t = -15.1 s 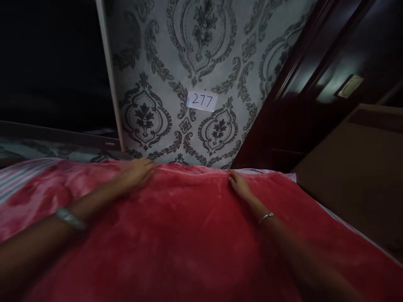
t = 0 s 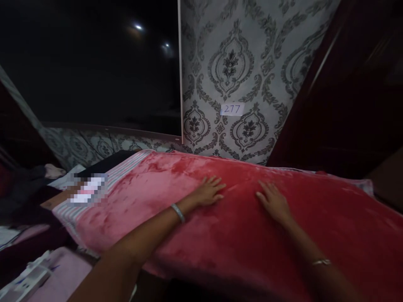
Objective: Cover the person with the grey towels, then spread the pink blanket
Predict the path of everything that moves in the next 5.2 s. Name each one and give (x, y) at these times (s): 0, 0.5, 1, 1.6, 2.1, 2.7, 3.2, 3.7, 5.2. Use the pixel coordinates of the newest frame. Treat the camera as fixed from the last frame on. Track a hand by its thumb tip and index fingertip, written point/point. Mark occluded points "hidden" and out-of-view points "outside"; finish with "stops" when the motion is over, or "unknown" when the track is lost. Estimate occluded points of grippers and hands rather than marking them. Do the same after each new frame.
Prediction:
pink plush blanket: (225, 214) (219, 213) (215, 211) (216, 208) (217, 209) (222, 207) (224, 206) (226, 200) (231, 203)
left hand: (220, 196)/(222, 185) (179, 171)/(179, 167) (212, 176)/(213, 168) unknown
right hand: (260, 193)/(260, 185) (242, 199)/(240, 190) (241, 199)/(239, 190) (241, 200)/(239, 190) (240, 196)/(239, 186) (286, 201)/(284, 192) (381, 224)/(395, 225) (251, 186)/(248, 177) (292, 176)/(292, 169)

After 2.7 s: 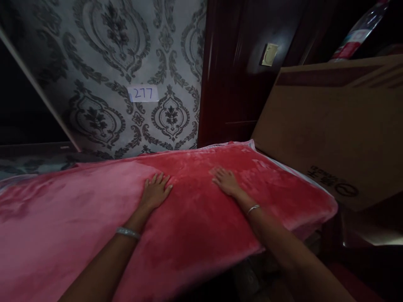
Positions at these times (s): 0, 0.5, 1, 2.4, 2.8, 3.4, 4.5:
pink plush blanket: (161, 215) (165, 210) (165, 204) (172, 203) (172, 201) (167, 201) (166, 222)
left hand: (170, 185)/(168, 176) (170, 185)/(168, 176) (167, 186)/(165, 176) (160, 186)/(158, 177) (159, 187)/(157, 177) (163, 180)/(160, 173) (159, 197)/(156, 189)
right hand: (213, 180)/(212, 172) (260, 171)/(265, 168) (186, 178)/(182, 170) (215, 155)/(214, 149) (241, 150)/(242, 149) (274, 174)/(275, 171) (253, 195)/(251, 186)

